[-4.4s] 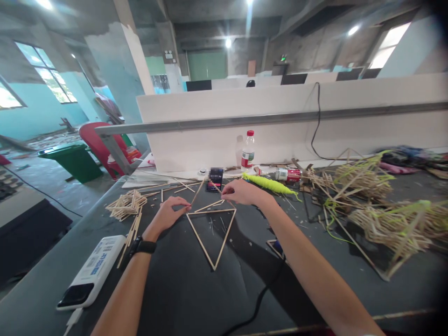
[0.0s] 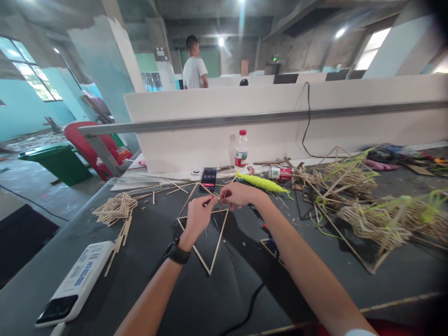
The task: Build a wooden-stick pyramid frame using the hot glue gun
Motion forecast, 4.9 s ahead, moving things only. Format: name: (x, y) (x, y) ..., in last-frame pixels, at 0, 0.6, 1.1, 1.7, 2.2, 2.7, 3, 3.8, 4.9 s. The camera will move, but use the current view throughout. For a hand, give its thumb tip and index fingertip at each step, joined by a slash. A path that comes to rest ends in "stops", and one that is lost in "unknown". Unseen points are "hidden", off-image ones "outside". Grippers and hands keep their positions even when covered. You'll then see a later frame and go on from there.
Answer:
left hand: (217, 198)/(219, 200) (218, 198)/(220, 200) (217, 198)/(219, 200) (224, 224)/(223, 221) (223, 225)/(222, 225) (223, 225)/(222, 226) (223, 226)/(223, 224) (180, 215)/(181, 209) (169, 200)/(167, 188)
right hand: (226, 204)/(222, 204) (233, 188)/(229, 188) (227, 204)/(221, 205) (224, 205)/(219, 205) stops

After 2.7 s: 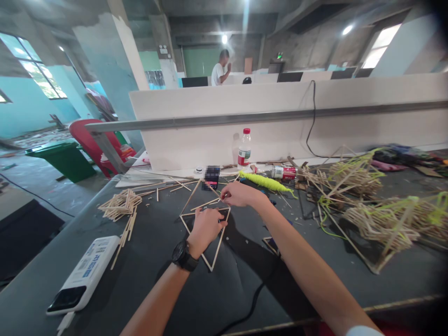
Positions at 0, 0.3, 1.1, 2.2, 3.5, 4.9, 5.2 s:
wooden-stick pyramid frame: (207, 220) (207, 219) (205, 222) (205, 221) (206, 219) (198, 217) (197, 217)
left hand: (226, 222)/(225, 223) (226, 224)/(226, 221) (184, 211)/(185, 206) (173, 197)/(171, 185) (189, 207)/(187, 198) (179, 202)/(179, 200) (179, 201)/(179, 200)
right hand: (227, 202)/(222, 203) (228, 201)/(222, 203) (225, 202)/(222, 204) (226, 201)/(222, 203) (225, 200)/(220, 202) (306, 199)/(302, 200) (307, 184)/(307, 185)

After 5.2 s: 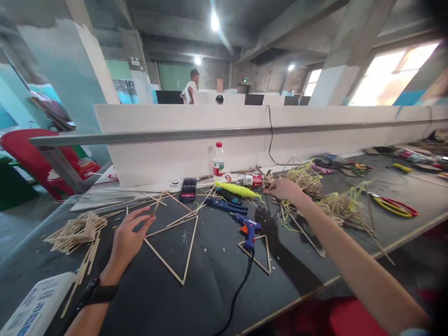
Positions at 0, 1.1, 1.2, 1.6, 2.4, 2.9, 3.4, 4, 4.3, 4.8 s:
neon yellow string spool: (239, 190) (233, 189) (234, 189) (249, 195) (240, 198) stops
long wooden stick: hidden hidden hidden hidden hidden (202, 173) (185, 196) (183, 208) (181, 208) (190, 213)
right hand: (270, 190)/(270, 191) (237, 192)/(235, 186) (236, 192)/(234, 186) (248, 196)/(249, 191) (215, 186)/(214, 181) (202, 163)/(200, 164) (185, 185)/(186, 187) (182, 195)/(180, 195) (180, 199)/(180, 200) (190, 201)/(190, 191)

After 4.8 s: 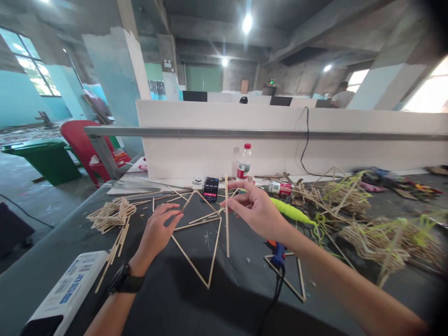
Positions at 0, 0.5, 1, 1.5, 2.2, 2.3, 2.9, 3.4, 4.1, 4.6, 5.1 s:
long wooden stick: (227, 215) (248, 178) hidden hidden hidden hidden hidden hidden hidden hidden hidden
thin wooden stick: hidden hidden hidden hidden (244, 159) (242, 169) hidden hidden hidden hidden hidden
right hand: (228, 201)/(227, 190) (254, 188)/(252, 185) (242, 190)/(242, 185) (225, 190)/(225, 184) (242, 152)/(241, 151) (242, 163)/(239, 163) (225, 196)/(224, 191) (225, 196)/(223, 191) (205, 190)/(204, 189) (190, 195)/(189, 190) (187, 177)/(184, 175)

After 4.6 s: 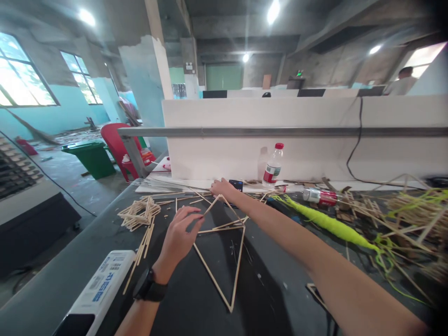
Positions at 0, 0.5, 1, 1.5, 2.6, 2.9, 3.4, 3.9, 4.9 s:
thin wooden stick: hidden (205, 174) (239, 179) hidden hidden hidden hidden hidden hidden
left hand: (202, 220)/(205, 219) (201, 220)/(204, 220) (202, 222)/(205, 221) (202, 222)/(204, 221) (204, 223)/(206, 221) (206, 223)/(206, 220) (209, 223)/(207, 218) (209, 223)/(208, 218) (213, 223)/(211, 218)
right hand: (213, 198)/(212, 192) (211, 179)/(208, 177) (234, 173)/(233, 179) (217, 184)/(215, 178) (369, 316)/outside outside outside (382, 253)/(380, 250) (406, 258)/(400, 254)

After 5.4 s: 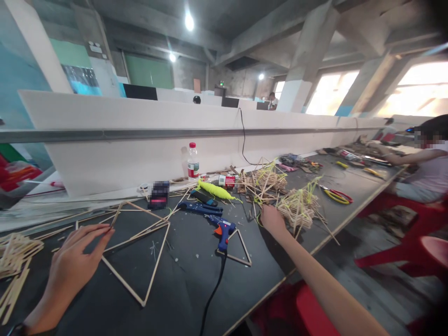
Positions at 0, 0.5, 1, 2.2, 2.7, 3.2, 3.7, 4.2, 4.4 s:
right hand: (264, 211)/(262, 212) (257, 212)/(258, 215) (256, 212)/(258, 214) (231, 198)/(233, 197) (238, 198)/(240, 194) (238, 198)/(241, 193) (230, 187)/(233, 181) (229, 173)/(229, 170) (241, 189)/(237, 184)

